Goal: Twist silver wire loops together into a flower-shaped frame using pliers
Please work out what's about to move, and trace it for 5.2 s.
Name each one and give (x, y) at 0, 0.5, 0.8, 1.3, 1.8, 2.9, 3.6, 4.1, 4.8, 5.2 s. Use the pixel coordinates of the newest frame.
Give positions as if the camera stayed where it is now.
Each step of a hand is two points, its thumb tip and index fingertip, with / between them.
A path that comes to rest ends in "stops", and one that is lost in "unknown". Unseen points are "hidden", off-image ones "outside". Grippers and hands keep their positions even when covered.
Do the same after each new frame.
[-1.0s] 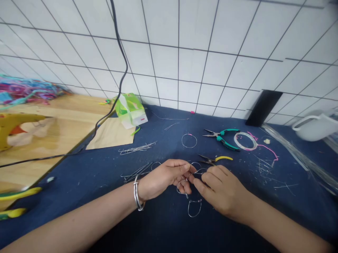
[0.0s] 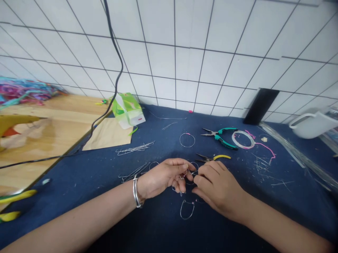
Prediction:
silver wire flower frame: (190, 190) (188, 191) (190, 184) (192, 181) (195, 182) (195, 180) (197, 177) (197, 177) (199, 178) (201, 187)
left hand: (189, 165)/(195, 170) (190, 166)/(196, 173) (190, 171)/(195, 168) (189, 171)/(194, 165) (191, 171)/(196, 166) (187, 166)/(191, 164) (188, 169)/(192, 162) (191, 173)/(190, 171) (191, 170)/(189, 171) (193, 174)/(192, 175)
right hand: (197, 187)/(196, 183) (198, 187)/(198, 190) (200, 187)/(197, 186) (201, 185)/(198, 183) (204, 177)/(199, 174) (206, 178)/(200, 177) (206, 178)/(202, 176) (207, 179)/(202, 177) (212, 158)/(208, 173) (207, 162)/(200, 179)

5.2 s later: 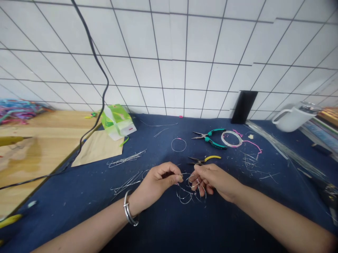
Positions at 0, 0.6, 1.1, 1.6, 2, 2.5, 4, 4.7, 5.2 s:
silver wire flower frame: (190, 188) (190, 194) (188, 196) (184, 198) (186, 201) (188, 200) (186, 204) stops
left hand: (182, 177)/(181, 178) (183, 180)/(183, 182) (183, 181)/(182, 181) (183, 181)/(185, 182) (184, 182)/(184, 183) (184, 184)/(185, 186) stops
right hand: (195, 164)/(190, 181) (192, 175)/(187, 182) (194, 180)/(193, 184) (195, 176)/(187, 173) (193, 177)/(188, 178) (193, 175)/(189, 174) (195, 176)/(195, 181) stops

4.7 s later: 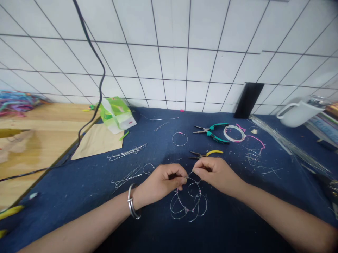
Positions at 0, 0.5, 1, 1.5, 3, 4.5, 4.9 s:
silver wire flower frame: (189, 198) (188, 198) (186, 200) (187, 201) (182, 206) (182, 209) (182, 209)
left hand: (186, 179)/(186, 182) (187, 178)/(187, 180) (187, 180)/(187, 182) (188, 182)/(189, 182) (190, 182)/(186, 191) (186, 182)/(185, 185) (186, 181)/(185, 185)
right hand: (198, 171)/(198, 176) (197, 171)/(196, 176) (198, 172)/(196, 177) (199, 172)/(198, 177) (198, 183)/(197, 188) (195, 181)/(196, 188) (195, 181)/(195, 188)

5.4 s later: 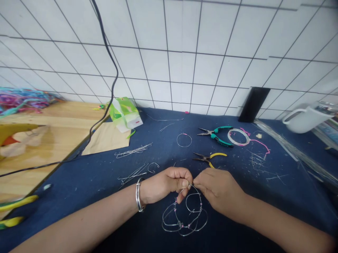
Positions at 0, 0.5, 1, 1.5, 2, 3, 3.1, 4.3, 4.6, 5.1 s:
silver wire flower frame: (186, 209) (189, 207) (191, 205) (187, 207) (188, 210) (187, 210) (188, 210) (185, 202) (185, 205) (188, 202)
left hand: (191, 184)/(189, 188) (190, 182)/(189, 186) (190, 181)/(191, 184) (191, 180)/(190, 184) (190, 184)/(188, 189) (190, 185)/(188, 189) (190, 184)/(189, 188) (190, 179)/(188, 178) stops
right hand: (200, 183)/(198, 190) (203, 182)/(200, 188) (205, 178)/(200, 181) (202, 182)/(198, 188) (204, 181)/(197, 184) (201, 185)/(199, 190) (201, 184)/(199, 190) (202, 182)/(195, 185) (199, 183)/(194, 187) (200, 182)/(199, 186)

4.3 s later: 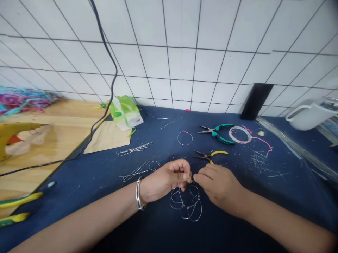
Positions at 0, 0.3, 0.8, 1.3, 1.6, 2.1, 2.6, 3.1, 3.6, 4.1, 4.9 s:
yellow-handled needle-nose pliers: (211, 156) (211, 156) (211, 156) (211, 156) (211, 156) (211, 156) (211, 156) (211, 156) (214, 159) (214, 160) (207, 172)
left hand: (191, 177)/(189, 176) (190, 179)/(189, 178) (188, 179)/(188, 177) (192, 180)/(194, 180) (192, 180)/(195, 182) (192, 179)/(194, 182) (193, 183)/(194, 183) (192, 181)/(193, 183) (192, 181)/(193, 184) (190, 180)/(191, 180) (191, 181)/(191, 180)
right hand: (203, 180)/(196, 183) (200, 181)/(195, 185) (201, 180)/(200, 184) (202, 179)/(199, 182) (202, 180)/(200, 182) (202, 177)/(201, 181) (200, 179)/(199, 182) (205, 168)/(202, 171) (219, 173)/(217, 153) (219, 170)/(214, 156) (200, 186)/(199, 178)

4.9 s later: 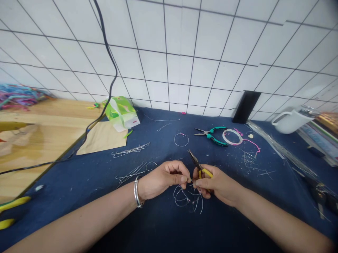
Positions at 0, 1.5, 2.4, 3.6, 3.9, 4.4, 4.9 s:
silver wire flower frame: (189, 196) (188, 203) (180, 192) (185, 194) (183, 194) (181, 194) (181, 197)
yellow-handled needle-nose pliers: (203, 170) (206, 167) (211, 178) (210, 179) stops
right hand: (196, 183)/(195, 177) (199, 180)/(198, 176) (209, 183)/(204, 174) (208, 182)/(204, 175) (207, 183)/(203, 176) (208, 184)/(203, 176) (210, 183)/(205, 173)

